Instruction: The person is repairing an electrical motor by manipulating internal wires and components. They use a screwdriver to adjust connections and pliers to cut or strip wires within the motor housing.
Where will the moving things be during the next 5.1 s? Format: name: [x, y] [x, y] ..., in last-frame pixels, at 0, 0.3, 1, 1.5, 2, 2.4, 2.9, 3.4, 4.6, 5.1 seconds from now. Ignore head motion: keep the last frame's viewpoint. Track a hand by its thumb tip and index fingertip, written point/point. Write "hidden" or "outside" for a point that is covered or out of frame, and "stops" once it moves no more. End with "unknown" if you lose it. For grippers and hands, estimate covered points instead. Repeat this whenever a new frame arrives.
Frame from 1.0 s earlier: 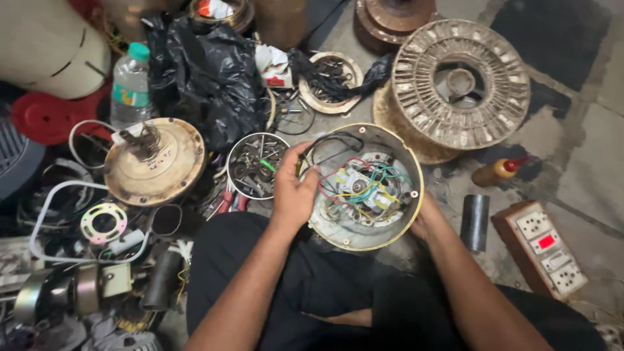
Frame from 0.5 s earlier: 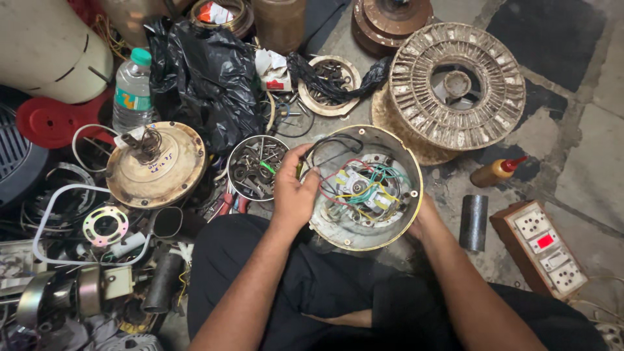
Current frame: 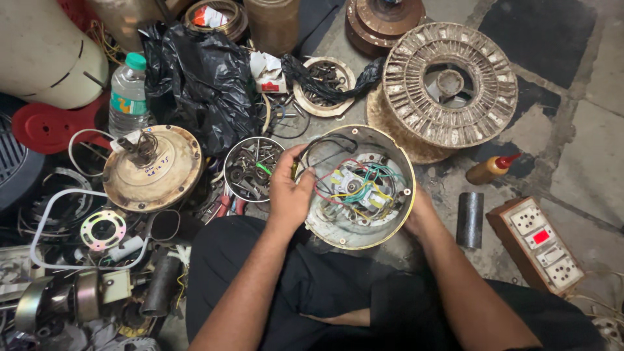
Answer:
round cream motor housing with wires: [356, 188] [357, 187] [356, 188] [403, 173] [440, 177] stops
dirty brown rag: hidden hidden hidden outside outside outside outside outside [561, 244] outside
small yellow screwdriver: [294, 170] [294, 169] [295, 168] [335, 152] [339, 173] [353, 194] [368, 217] [382, 238] stops
left hand: [312, 170]/[308, 146] [311, 169]/[308, 146] [312, 170]/[309, 147] [349, 161]/[339, 136] [353, 172]/[342, 157] [359, 231]/[347, 213] [317, 249]/[316, 229] [318, 231]/[322, 216] [611, 333]/[623, 307] [401, 177]/[375, 150]
right hand: [402, 178]/[390, 176] [403, 178]/[392, 174] [403, 181]/[390, 180] [457, 172]/[455, 165] [523, 216]/[521, 205] [433, 220]/[435, 206] [467, 233]/[472, 217] [601, 348]/[608, 339] [554, 273]/[596, 247] outside

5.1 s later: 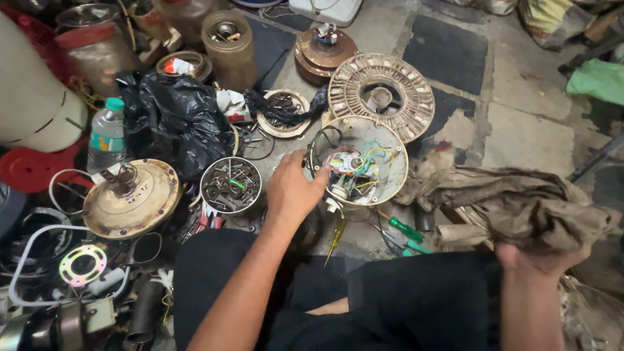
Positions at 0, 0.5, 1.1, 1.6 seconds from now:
dirty brown rag: [517, 203] [542, 224] [535, 219] [489, 182]
left hand: [324, 165]/[302, 149] [319, 172]/[314, 165] [397, 269]/[399, 260] [378, 155]/[367, 142]
right hand: [586, 207]/[565, 187] outside/[597, 224] [619, 219]/[579, 219] [528, 133]/[505, 131]

